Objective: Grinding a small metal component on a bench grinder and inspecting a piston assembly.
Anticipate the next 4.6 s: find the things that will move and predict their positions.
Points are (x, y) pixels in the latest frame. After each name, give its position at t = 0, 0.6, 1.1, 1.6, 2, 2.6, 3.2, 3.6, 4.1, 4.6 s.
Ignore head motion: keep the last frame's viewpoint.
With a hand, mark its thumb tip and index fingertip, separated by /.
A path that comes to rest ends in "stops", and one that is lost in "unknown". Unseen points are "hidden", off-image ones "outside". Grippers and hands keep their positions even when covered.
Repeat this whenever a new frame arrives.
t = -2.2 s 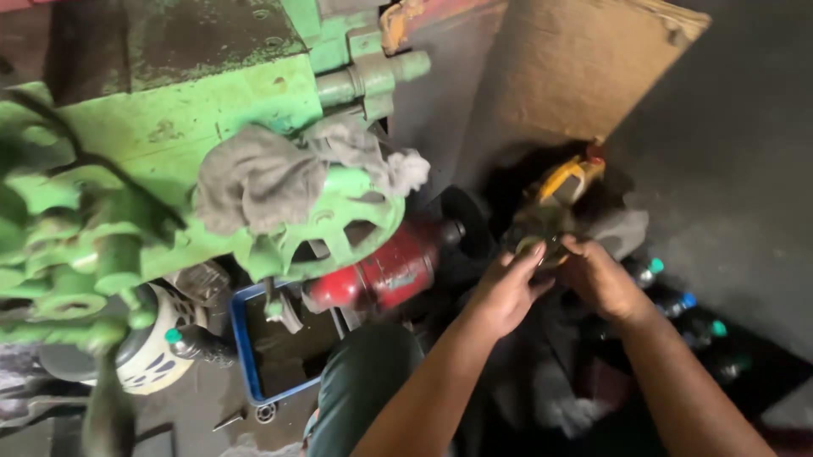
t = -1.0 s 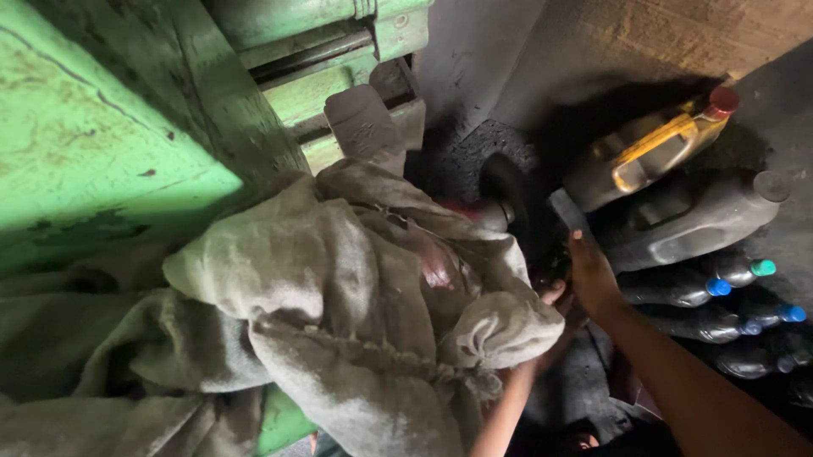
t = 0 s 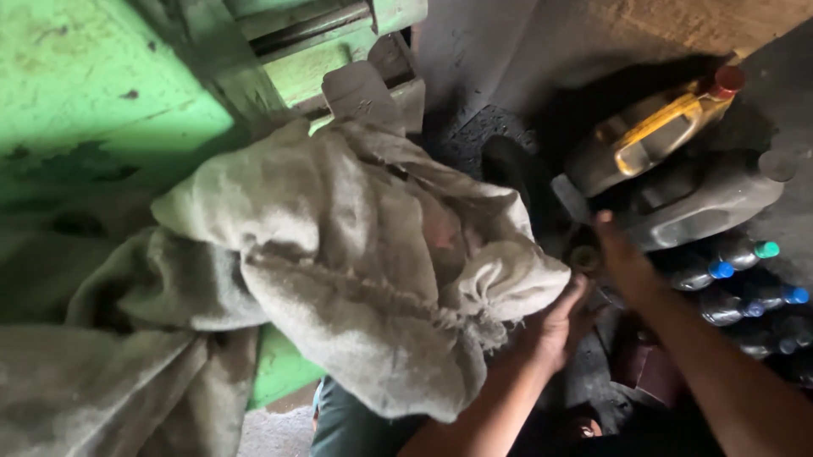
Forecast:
metal crankshaft half (disc with shaft): (584, 258) (564, 261) (569, 248) (587, 241) (581, 249) (582, 242) (585, 253) (579, 258) (595, 254) (565, 256)
left hand: (577, 278)/(577, 269) (571, 282)/(568, 267) (574, 275)/(571, 256) (587, 273)/(583, 261) (595, 269)/(589, 257) (585, 259)/(589, 241) (586, 276)/(580, 272) (584, 281)/(583, 268) (583, 273)/(584, 269) (556, 277)/(556, 267)
right hand: (607, 216)/(594, 232) (586, 229)/(564, 246) (589, 222)/(570, 249) (635, 246)/(611, 220) (618, 214)/(592, 226) (615, 203)/(596, 232) (618, 213)/(603, 235) (613, 221)/(591, 250) (628, 221)/(610, 259) (593, 218)/(577, 241)

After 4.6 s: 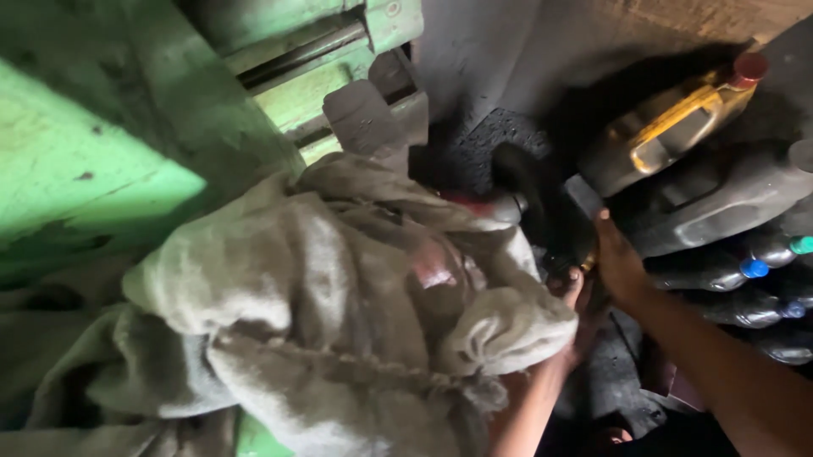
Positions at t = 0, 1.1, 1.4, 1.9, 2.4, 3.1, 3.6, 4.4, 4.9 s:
metal crankshaft half (disc with shaft): (574, 254) (577, 248) (586, 246) (564, 249) (554, 246) (548, 247) (549, 249) (581, 238) (591, 233)
left hand: (565, 275)/(565, 264) (596, 270)/(589, 260) (587, 312)/(592, 269) (546, 267)/(571, 261) (536, 273)/(567, 254) (490, 291)/(519, 275) (531, 269)/(564, 252) (555, 272)/(574, 261) (557, 283)/(563, 265)
right hand: (604, 215)/(587, 238) (616, 207)/(592, 228) (625, 207)/(605, 228) (591, 214)/(582, 227) (582, 212)/(576, 238) (573, 218)/(574, 230) (577, 214)/(578, 230) (618, 207)/(595, 231) (617, 204)/(617, 205)

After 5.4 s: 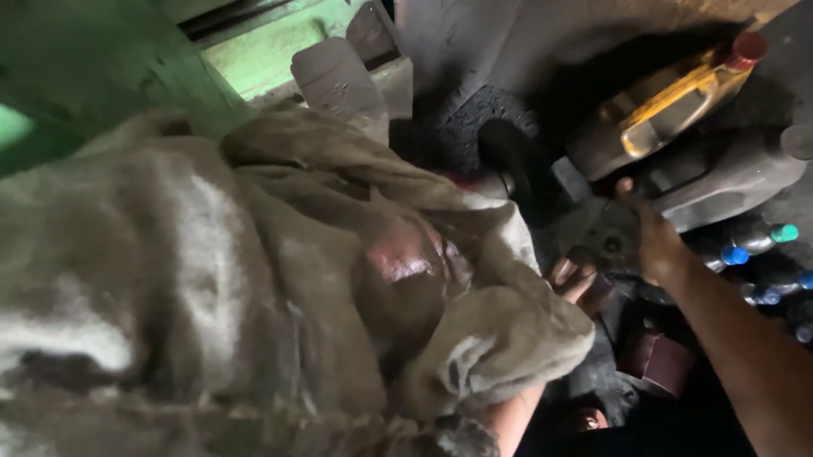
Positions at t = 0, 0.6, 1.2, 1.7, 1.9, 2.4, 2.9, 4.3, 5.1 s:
metal crankshaft half (disc with shaft): (600, 236) (589, 215) outside outside (554, 332) (543, 274) (549, 270) (571, 262) (574, 262)
left hand: (561, 268)/(562, 256) (604, 272)/(594, 244) outside outside (524, 351)/(520, 326) (526, 275)/(511, 272) (533, 274)/(518, 272) (544, 276)/(529, 269) (555, 275)/(540, 264)
right hand: (630, 190)/(598, 216) (610, 191)/(588, 204) outside outside (568, 380)/(577, 358) (531, 303)/(554, 277) (572, 279)/(578, 277) (578, 288)/(587, 284) (581, 276)/(597, 277)

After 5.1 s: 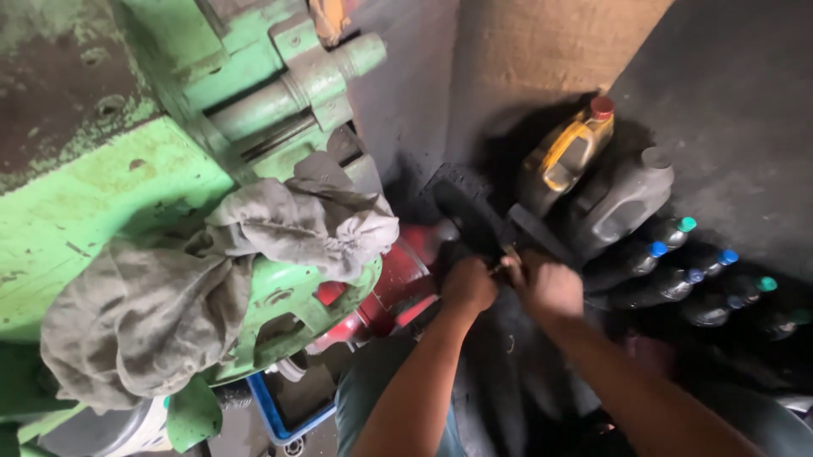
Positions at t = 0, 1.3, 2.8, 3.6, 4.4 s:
right hand: (508, 264)/(525, 265) (518, 274)/(531, 263) (515, 286)/(538, 270) (513, 270)/(540, 252) (517, 270)/(536, 253)

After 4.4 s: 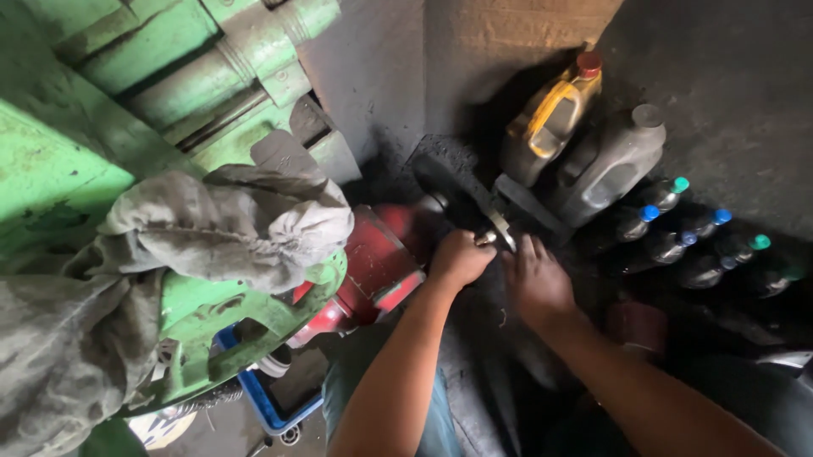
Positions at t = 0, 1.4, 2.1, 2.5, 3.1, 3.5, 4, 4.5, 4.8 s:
right hand: (505, 252)/(524, 233) (505, 234)/(523, 234) (501, 234)/(518, 232) (508, 253)/(526, 239) (512, 255)/(525, 244) (496, 227)/(519, 234) (513, 243)/(532, 246) (512, 245)/(528, 233) (501, 235)/(524, 231)

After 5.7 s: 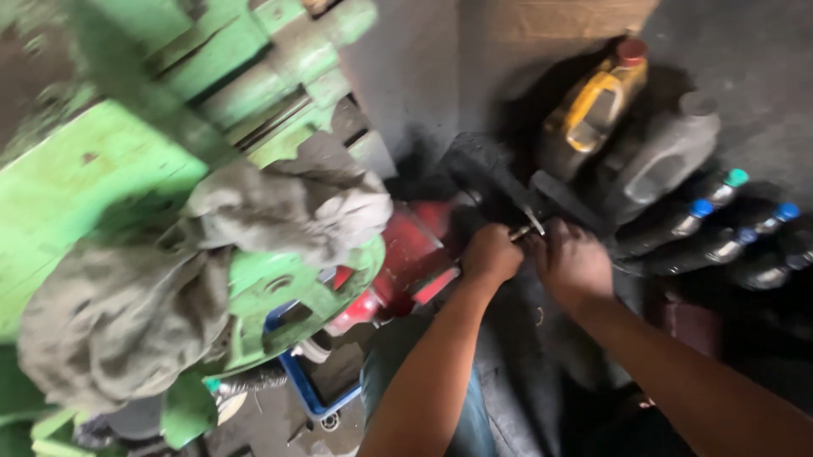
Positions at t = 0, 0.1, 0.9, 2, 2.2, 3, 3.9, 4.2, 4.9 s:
metal crankshaft half (disc with shaft): (531, 225) (532, 231) (546, 224) (568, 236) hidden hidden (506, 230) (506, 230) (521, 242)
left hand: (524, 243)/(511, 245) (524, 243)/(511, 244) (534, 245)/(524, 244) (548, 270)/(541, 268) (541, 244)/(536, 244) (422, 217)/(423, 233) (468, 225)/(471, 234) (464, 226)/(473, 242) (499, 248)/(498, 257)
right hand: (534, 237)/(553, 238) (532, 230)/(552, 231) (544, 241)/(564, 227) (576, 261)/(583, 253) unknown

